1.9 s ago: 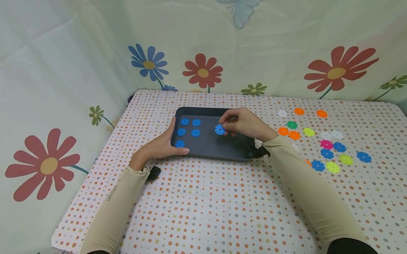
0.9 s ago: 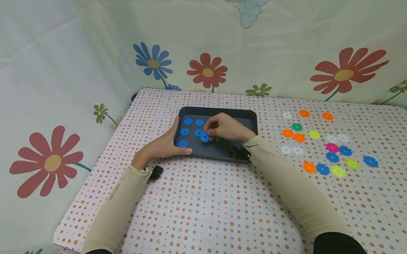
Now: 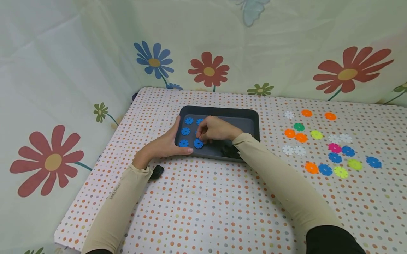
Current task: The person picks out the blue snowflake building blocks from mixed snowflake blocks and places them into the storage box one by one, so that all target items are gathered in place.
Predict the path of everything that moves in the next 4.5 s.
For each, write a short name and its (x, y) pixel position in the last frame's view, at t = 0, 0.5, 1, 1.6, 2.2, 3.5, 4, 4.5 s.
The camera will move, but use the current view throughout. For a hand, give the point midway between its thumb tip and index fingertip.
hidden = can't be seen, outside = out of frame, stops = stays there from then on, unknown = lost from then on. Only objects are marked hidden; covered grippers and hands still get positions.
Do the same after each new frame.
right hand: (208, 139) (208, 140) (208, 140) (209, 137) (219, 129) (258, 122) (271, 124) (286, 129)

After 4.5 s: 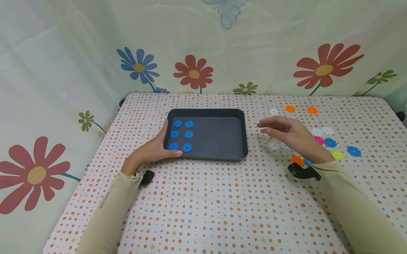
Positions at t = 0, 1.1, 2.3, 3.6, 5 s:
blue snowflake block: (307, 162) (307, 162) (307, 162) (311, 161) (299, 150)
right hand: (269, 126) (299, 136) (313, 152) (315, 162) (309, 145)

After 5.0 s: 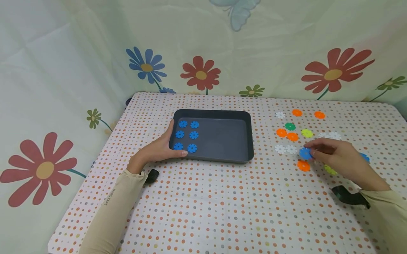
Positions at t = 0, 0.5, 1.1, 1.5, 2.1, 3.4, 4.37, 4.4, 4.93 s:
blue snowflake block: (306, 154) (291, 149) (277, 142) (265, 137) (251, 133) (219, 124) (206, 123) stops
right hand: (316, 149) (301, 144) (286, 138) (275, 133) (261, 129) (229, 122) (217, 121) stops

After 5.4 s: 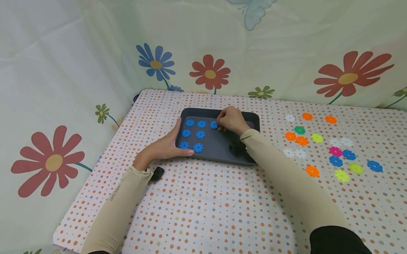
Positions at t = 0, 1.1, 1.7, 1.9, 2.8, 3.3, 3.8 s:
right hand: (225, 123) (227, 124) (234, 117) (239, 115) (276, 112) (299, 118) (325, 130)

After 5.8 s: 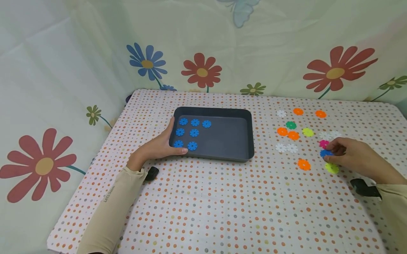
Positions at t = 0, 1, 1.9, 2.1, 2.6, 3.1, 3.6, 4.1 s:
blue snowflake block: (326, 154) (326, 155) (315, 143) (309, 141) (293, 135) (279, 130) (268, 129) (257, 127)
right hand: (338, 155) (341, 151) (328, 140) (321, 138) (305, 132) (290, 128) (279, 126) (268, 124)

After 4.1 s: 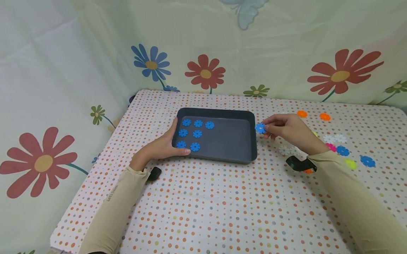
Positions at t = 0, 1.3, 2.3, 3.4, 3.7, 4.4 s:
blue snowflake block: (261, 128) (231, 125) (213, 126) (210, 134) stops
right hand: (271, 126) (241, 124) (223, 124) (221, 132) stops

